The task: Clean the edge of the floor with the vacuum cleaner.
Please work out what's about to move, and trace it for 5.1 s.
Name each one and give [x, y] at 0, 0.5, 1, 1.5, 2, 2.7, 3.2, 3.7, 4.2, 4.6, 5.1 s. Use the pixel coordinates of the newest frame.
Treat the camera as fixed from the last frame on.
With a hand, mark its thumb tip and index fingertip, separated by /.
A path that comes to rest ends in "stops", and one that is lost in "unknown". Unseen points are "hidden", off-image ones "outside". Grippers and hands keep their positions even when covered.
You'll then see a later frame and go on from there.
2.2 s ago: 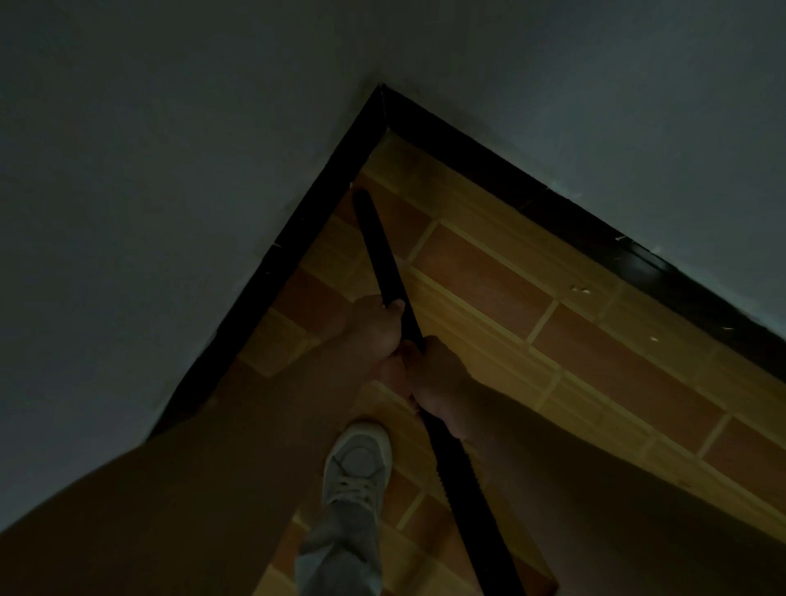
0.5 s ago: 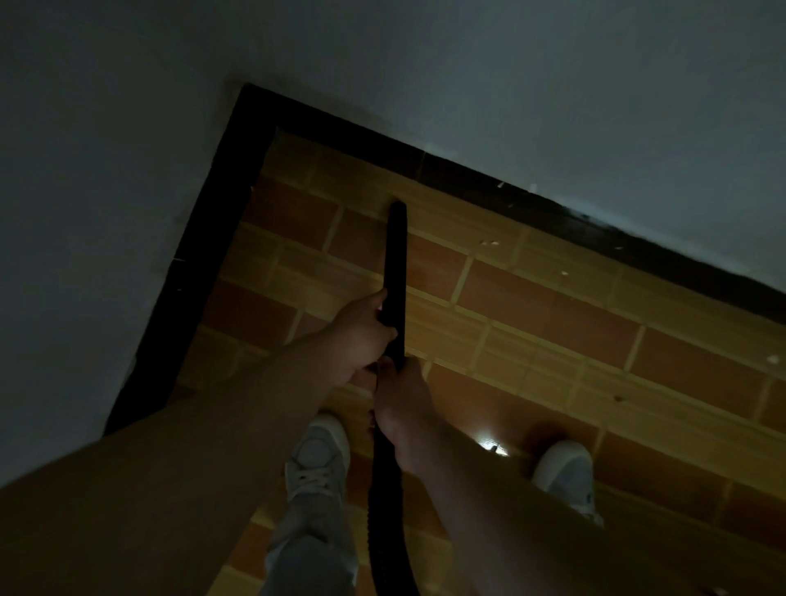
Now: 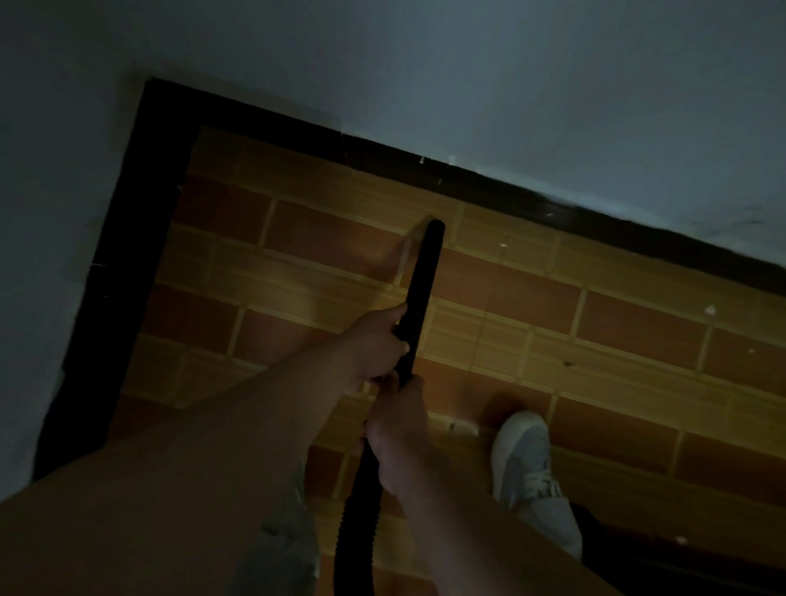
black vacuum wand with hose: [410, 329] [404, 318] [359, 296] [278, 262] [234, 243] [337, 290] [415, 319] [471, 350] [488, 337] [490, 333] [428, 321]
left hand: [403, 345]/[407, 300] [397, 331]/[400, 288] [357, 304]/[350, 260] [276, 268]/[274, 232] [229, 251]/[236, 224] [329, 308]/[341, 259] [407, 336]/[413, 288] [462, 360]/[475, 315] [489, 344]/[492, 307] [490, 342]/[491, 307] [424, 332]/[414, 290]

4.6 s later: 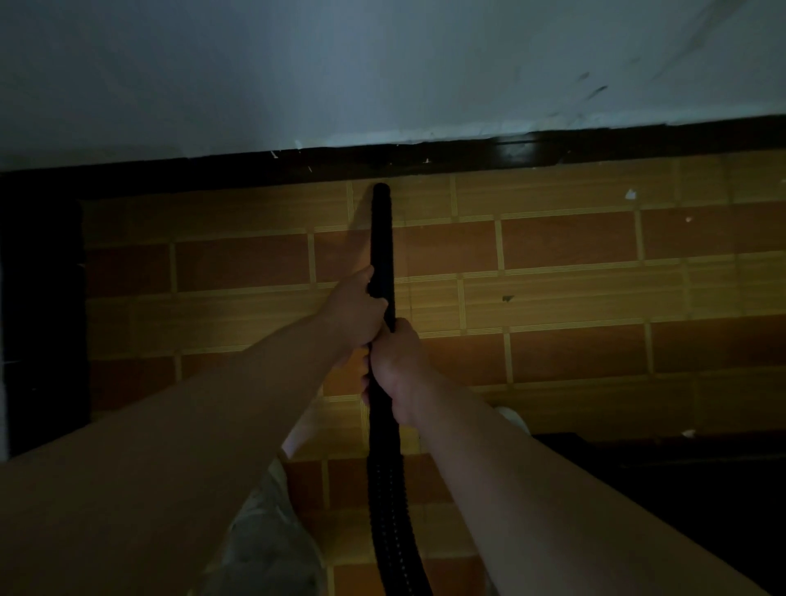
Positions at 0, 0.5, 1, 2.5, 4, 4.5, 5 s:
black vacuum wand with hose: [383, 292] [321, 303] [184, 302] [423, 308] [549, 245] [613, 261] [656, 279]
left hand: [382, 300]/[379, 267] [319, 314]/[304, 277] [187, 317]/[189, 288] [418, 323]/[414, 282] [548, 243]/[549, 220] [598, 259]/[596, 277] [625, 320]/[612, 334]
right hand: [376, 321]/[367, 332] [316, 337]/[315, 348] [188, 332]/[195, 346] [412, 343]/[396, 354] [524, 259]/[502, 258] [605, 267]/[576, 268] [634, 284]/[605, 290]

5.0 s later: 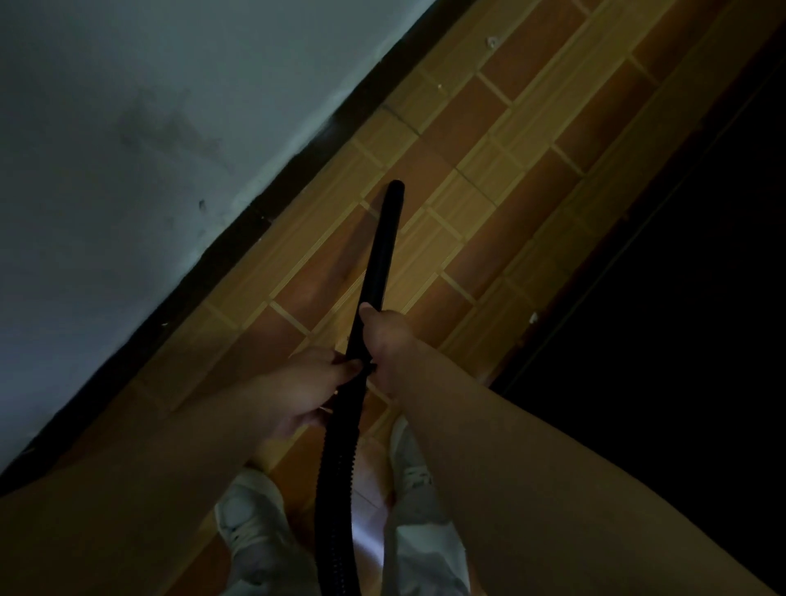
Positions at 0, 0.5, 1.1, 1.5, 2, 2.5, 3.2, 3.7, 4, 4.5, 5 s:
black vacuum wand with hose: [371, 295] [368, 265] [343, 231] [382, 184] [427, 157] [418, 165] [420, 233] [437, 212] [459, 209] [530, 297] [465, 401]
left hand: [361, 362]/[366, 375] [349, 337]/[346, 350] [303, 293]/[309, 308] [353, 239]/[361, 253] [405, 215]/[411, 232] [382, 235]/[388, 244] [375, 295]/[384, 305] [396, 285]/[401, 295] [423, 285]/[427, 303] [461, 402]/[463, 390] [404, 513]/[401, 486]
right hand: [365, 305]/[357, 319] [358, 284]/[356, 276] [330, 246]/[328, 238] [369, 198]/[367, 198] [418, 175]/[413, 170] [403, 185]/[406, 187] [395, 261]/[403, 254] [422, 238]/[433, 228] [438, 243]/[449, 243] [477, 415]/[481, 397] [441, 590]/[445, 551]

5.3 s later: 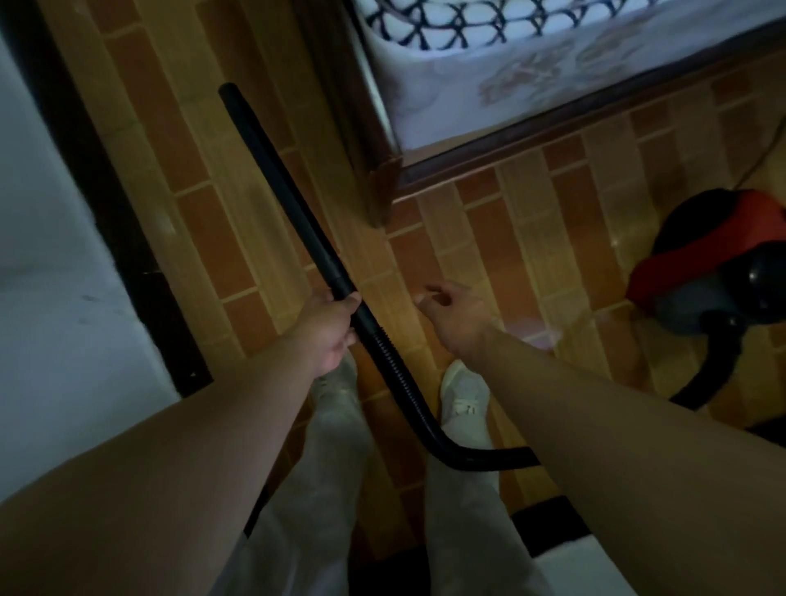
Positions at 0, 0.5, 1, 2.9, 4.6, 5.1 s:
black vacuum wand with hose: [308, 229] [377, 252] [473, 294] [544, 290] [279, 292] [247, 217]
red and black canister vacuum cleaner: [716, 262] [716, 262] [716, 262] [692, 276] hidden [474, 252]
left hand: [360, 297]/[359, 296] [426, 313]/[420, 312] [540, 345]/[528, 342] [596, 352]/[582, 351] [349, 355]/[347, 356] [295, 289]/[288, 286]
right hand: [417, 293]/[423, 287] [603, 292]/[604, 286] [676, 304]/[672, 297] [779, 294]/outside unknown

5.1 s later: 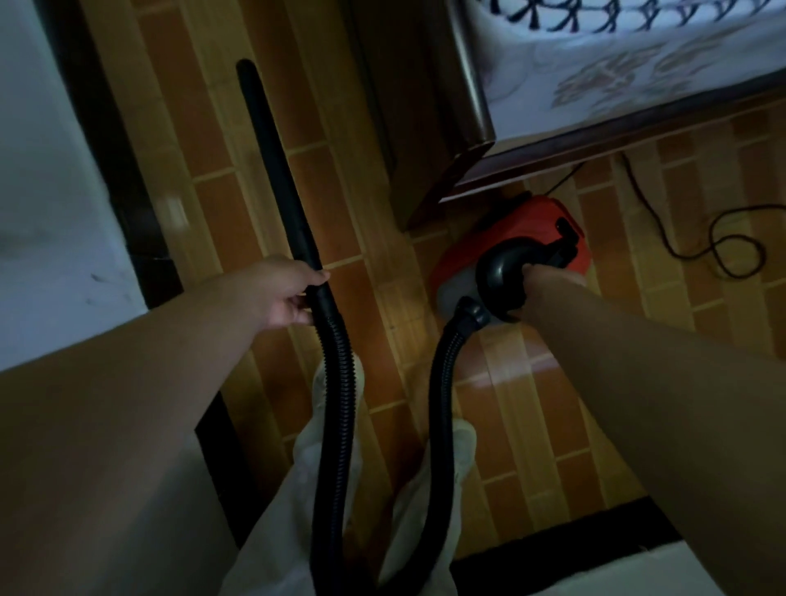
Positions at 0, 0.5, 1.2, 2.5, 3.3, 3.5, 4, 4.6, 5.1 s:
black vacuum wand with hose: [289, 203] [262, 170] [129, 12] outside outside outside outside outside outside
red and black canister vacuum cleaner: [512, 261] [502, 243] hidden hidden hidden hidden hidden hidden hidden
left hand: [333, 283]/[321, 280] [309, 262]/[298, 264] [186, 113]/[181, 114] outside outside outside outside outside outside
right hand: [540, 271]/[534, 286] [347, 234]/[359, 244] [157, 71]/[185, 98] outside outside outside outside outside outside

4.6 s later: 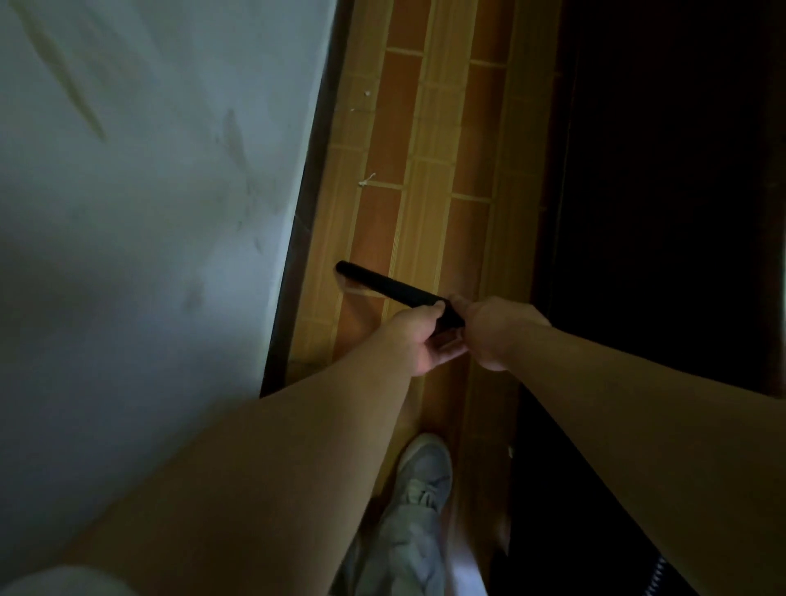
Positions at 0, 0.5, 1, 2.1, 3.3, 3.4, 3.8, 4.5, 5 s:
black vacuum wand with hose: [411, 296] [422, 260] [412, 212] [405, 131] [395, 116] [399, 99] [428, 36] [437, 16] [437, 37]
left hand: [450, 312]/[456, 316] [446, 280]/[442, 283] [428, 232]/[419, 228] [418, 147]/[405, 145] [408, 130]/[398, 130] [412, 120]/[403, 118] [441, 55]/[429, 57] [454, 37]/[441, 39] [452, 57]/[439, 61]
right hand: [485, 345]/[452, 285] [469, 318]/[456, 281] [443, 266]/[442, 229] [431, 178]/[431, 143] [419, 151]/[422, 125] [424, 134]/[428, 109] [450, 89]/[457, 53] [440, 69]/[459, 43] [440, 75]/[457, 67]

